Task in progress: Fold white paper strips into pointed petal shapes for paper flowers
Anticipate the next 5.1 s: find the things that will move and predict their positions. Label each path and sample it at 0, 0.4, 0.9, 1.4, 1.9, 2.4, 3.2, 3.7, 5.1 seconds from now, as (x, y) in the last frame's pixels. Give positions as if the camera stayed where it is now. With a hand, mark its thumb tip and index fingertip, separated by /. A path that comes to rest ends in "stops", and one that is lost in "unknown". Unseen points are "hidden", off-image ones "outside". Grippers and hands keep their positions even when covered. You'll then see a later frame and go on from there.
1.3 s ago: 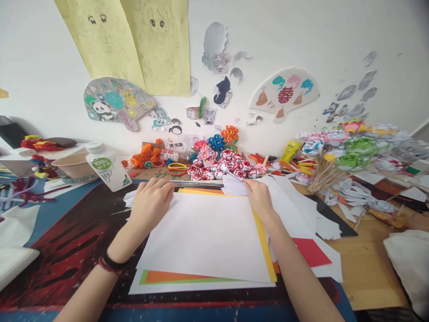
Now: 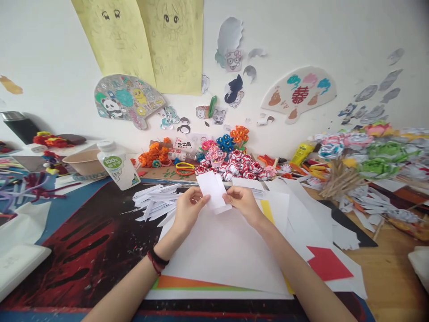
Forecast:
small stack of white paper slips: (215, 192) (233, 186) (251, 184) stops
white paper strip: hidden (213, 205) (216, 199) (215, 198) (218, 199) (222, 195) (218, 198) (222, 209) (218, 210)
left hand: (210, 195)/(207, 194) (202, 194)/(198, 190) (214, 198)/(214, 190) (211, 198)/(209, 190) (210, 201)/(210, 199) (216, 207)/(219, 189) (220, 205)/(216, 199) (222, 205)/(222, 204) (220, 199)/(219, 201)
right hand: (223, 195)/(226, 199) (237, 186)/(236, 189) (213, 207)/(213, 206) (218, 203)/(215, 197) (216, 202)/(219, 214) (220, 197)/(216, 210) (220, 199)/(219, 195) (224, 196)/(222, 200) (223, 201)/(224, 199)

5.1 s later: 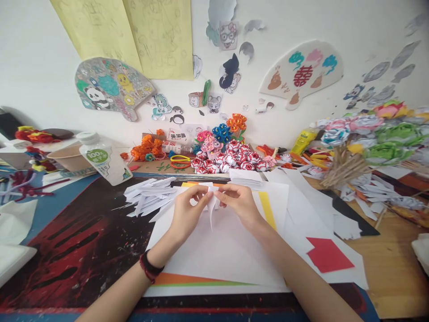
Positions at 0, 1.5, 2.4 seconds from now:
white paper strip: (212, 204) (205, 194) (212, 194)
left hand: (212, 192)/(212, 194) (208, 179)/(207, 185) (214, 184)/(209, 194)
right hand: (215, 194)/(217, 192) (211, 181)/(213, 185) (218, 177)/(220, 180)

